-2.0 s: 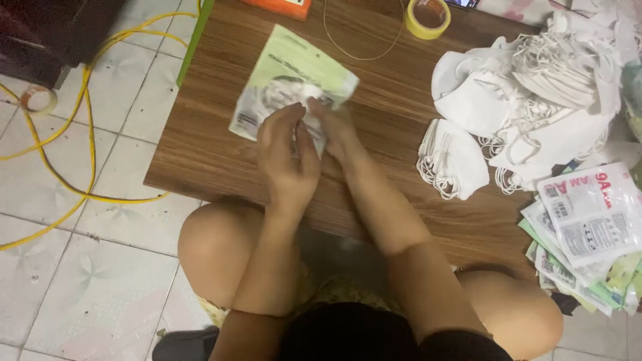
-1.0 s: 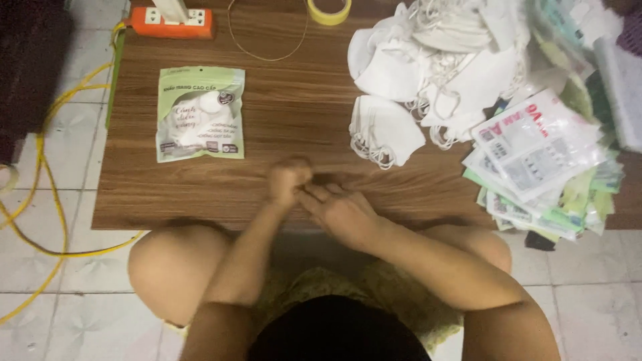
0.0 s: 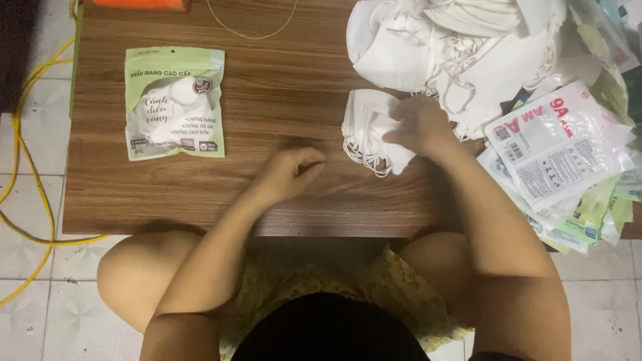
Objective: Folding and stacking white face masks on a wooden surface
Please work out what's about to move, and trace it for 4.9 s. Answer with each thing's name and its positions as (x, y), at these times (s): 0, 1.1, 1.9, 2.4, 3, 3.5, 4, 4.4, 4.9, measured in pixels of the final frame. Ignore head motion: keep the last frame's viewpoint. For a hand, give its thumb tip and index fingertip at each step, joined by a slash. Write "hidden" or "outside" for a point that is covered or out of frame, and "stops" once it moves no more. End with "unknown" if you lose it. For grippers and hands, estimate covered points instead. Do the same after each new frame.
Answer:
stack of white face masks: hidden (333, 167) (331, 168) (326, 165) (315, 149) (325, 171) (328, 174) (320, 162) (338, 177)
white face mask: hidden (380, 130) (380, 130) (381, 131) (364, 164) (352, 172) (349, 175) (350, 156) (347, 176)
left hand: (319, 170)/(325, 163) (318, 151)/(327, 151) (317, 151)/(325, 152) (315, 150)/(323, 149) (302, 136)/(309, 133) (317, 149)/(328, 148) (318, 148)/(329, 150) (303, 138)/(315, 143) (315, 145)/(327, 153)
right hand: (380, 135)/(393, 113) (387, 133)/(393, 106) (386, 134)/(391, 109) (389, 132)/(391, 118) (367, 140)/(367, 128) (350, 150)/(352, 142) (348, 148)/(350, 141) (364, 132)/(364, 126) (346, 152)/(348, 146)

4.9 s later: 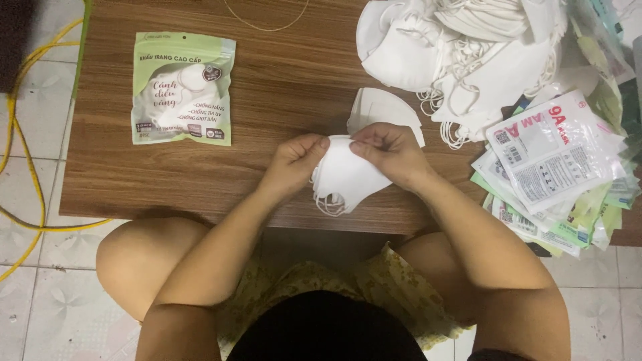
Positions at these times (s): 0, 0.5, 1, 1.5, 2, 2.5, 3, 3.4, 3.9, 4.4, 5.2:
stack of white face masks: (343, 172) (327, 143) (329, 153) (327, 149) (323, 150) (344, 164) (337, 154) (320, 148) (311, 142) (336, 155) (341, 155)
white face mask: hidden hidden (383, 126) (384, 128) (361, 162) (351, 165) (342, 154) hidden hidden hidden hidden
white face mask: hidden hidden hidden hidden hidden hidden hidden (379, 121) (379, 111) (345, 153) (344, 155)
left hand: (323, 140)/(333, 149) (318, 141)/(320, 133) (312, 135)/(317, 129) (308, 131)/(313, 126) (316, 134)/(322, 127) (320, 134)/(332, 134) (313, 135)/(316, 126) (305, 127)/(310, 120) (299, 125)/(307, 120) (313, 128)/(319, 124) (325, 142)/(320, 110)
right hand: (352, 148)/(354, 143) (385, 117)/(387, 105) (381, 132)/(396, 93) (393, 121)/(397, 110) (360, 138)/(363, 133) (350, 141)/(354, 138) (365, 129)/(367, 127) (381, 127)/(398, 93) (398, 103)/(402, 98) (358, 135)/(362, 130) (354, 137)/(359, 132)

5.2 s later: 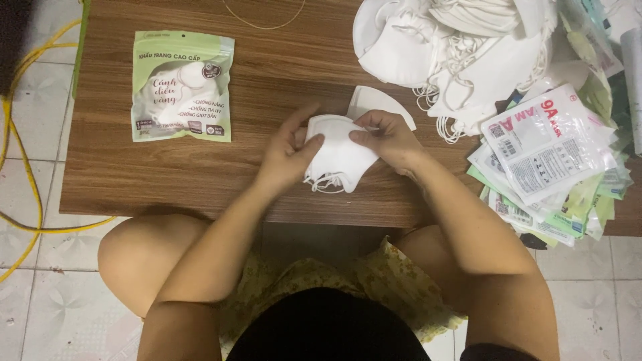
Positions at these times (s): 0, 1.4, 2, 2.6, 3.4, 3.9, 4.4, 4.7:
stack of white face masks: (338, 152) (319, 143) (338, 155) (333, 155) (332, 156) (321, 145) (335, 156) (335, 159)
white face mask: (341, 152) (321, 142) hidden hidden hidden hidden hidden hidden
white face mask: (381, 106) (377, 116) (345, 155) (336, 155) (335, 156) hidden hidden hidden
white face mask: hidden hidden (376, 111) (376, 111) (376, 111) (380, 113) (345, 154) (341, 160)
left hand: (322, 139)/(317, 107) (305, 137)/(311, 128) (320, 137)/(323, 138) (314, 132)/(318, 134) (313, 134)/(314, 136) (300, 124)/(307, 129) (312, 132)/(320, 136) (317, 134)/(321, 137)
right hand: (351, 134)/(355, 130) (392, 103)/(397, 97) (352, 135)/(355, 130) (376, 121)/(392, 93) (376, 128)/(385, 106) (382, 104)/(389, 97) (345, 141)/(351, 137) (336, 146)/(343, 143)

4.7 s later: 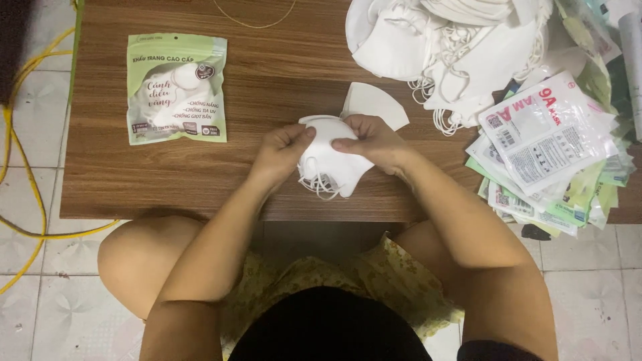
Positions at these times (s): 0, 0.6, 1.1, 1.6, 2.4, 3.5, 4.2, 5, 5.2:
stack of white face masks: (331, 155) (327, 148) (327, 149) (325, 150) (329, 150) (326, 149) (322, 143) (333, 151) (333, 151)
white face mask: (374, 103) (374, 103) (374, 103) (370, 117) (334, 148) (332, 146) hidden hidden hidden
white face mask: hidden hidden hidden hidden (370, 109) (370, 109) (380, 104) (341, 149) (340, 149)
left hand: (311, 131)/(316, 134) (305, 127)/(312, 132) (306, 129)/(313, 132) (306, 127)/(312, 133) (304, 126)/(311, 130) (305, 130)/(309, 133) (297, 124)/(302, 127) (307, 125)/(312, 129) (306, 125)/(312, 129)
right hand: (331, 142)/(339, 138) (381, 117)/(390, 89) (380, 119)/(386, 94) (376, 122)/(383, 108) (335, 138)/(343, 136) (372, 120)/(380, 88) (393, 90)/(396, 85) (348, 131)/(347, 126) (346, 133)/(347, 127)

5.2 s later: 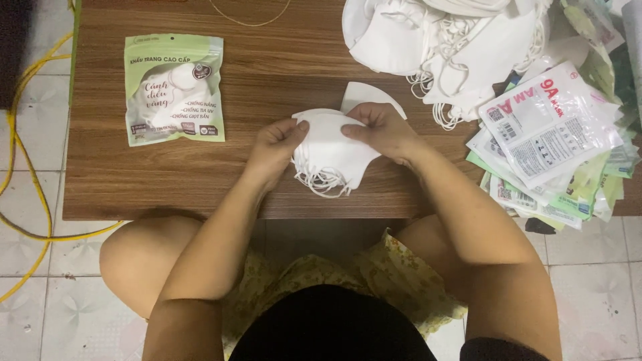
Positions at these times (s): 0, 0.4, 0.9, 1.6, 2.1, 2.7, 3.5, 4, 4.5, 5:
stack of white face masks: (332, 149) (333, 151) (328, 153) (323, 150) (320, 150) (312, 147) (320, 148) (317, 142) (313, 143) (328, 144)
white face mask: (371, 97) (371, 97) (371, 97) (371, 97) (371, 97) (362, 118) (325, 147) hidden hidden hidden
white face mask: hidden hidden hidden hidden hidden hidden (364, 112) (364, 104) (354, 123) (333, 138)
left hand: (304, 124)/(310, 128) (310, 128)/(313, 130) (314, 130)/(315, 129) (304, 143)/(314, 133) (301, 141)/(311, 133) (299, 123)/(301, 126) (300, 134)/(301, 134) (289, 124)/(294, 117) (290, 117)/(298, 113) (300, 121)/(307, 117)
right hand: (345, 131)/(345, 125) (342, 128)/(344, 123) (328, 136)/(332, 108) (375, 116)/(382, 87) (374, 118)/(379, 91) (372, 118)/(371, 108) (380, 107)/(384, 92) (381, 102)/(386, 95) (362, 112)/(365, 103) (340, 126)/(342, 120)

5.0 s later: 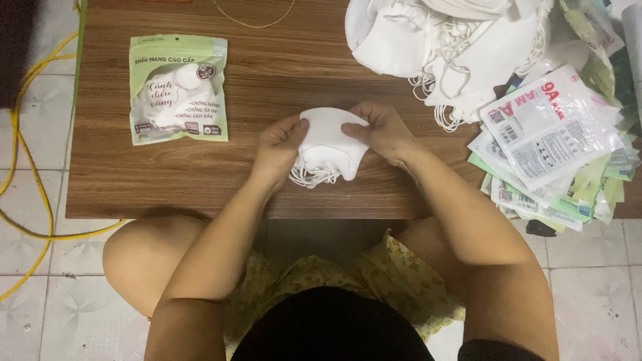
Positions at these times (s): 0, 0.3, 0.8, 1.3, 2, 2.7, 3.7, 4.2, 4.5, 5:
stack of white face masks: (329, 144) (317, 136) (305, 125) (300, 125) (315, 145) (321, 150) (329, 161) (329, 150) (326, 151) (322, 149)
white face mask: (334, 138) (320, 126) (305, 112) (298, 110) hidden hidden hidden hidden hidden hidden
small bunch of white face masks: hidden (386, 46) (383, 39) (391, 83) (395, 154) (398, 155) (398, 155) (398, 155) (398, 155) (396, 141)
left hand: (302, 121)/(308, 118) (285, 112)/(293, 108) (263, 103)/(272, 95) (253, 97)/(261, 92) (285, 119)/(291, 115) (294, 127)/(299, 126) (312, 135)/(318, 133) (300, 128)/(306, 125) (299, 129)/(303, 124) (295, 126)/(301, 124)
right hand: (341, 126)/(344, 121) (359, 108)/(360, 100) (396, 69)/(388, 41) (404, 94)/(404, 46) (382, 143)/(386, 121) (388, 139)/(396, 125) (346, 139)/(349, 131) (375, 120)/(374, 113) (388, 138)/(390, 120) (398, 126)/(399, 113)

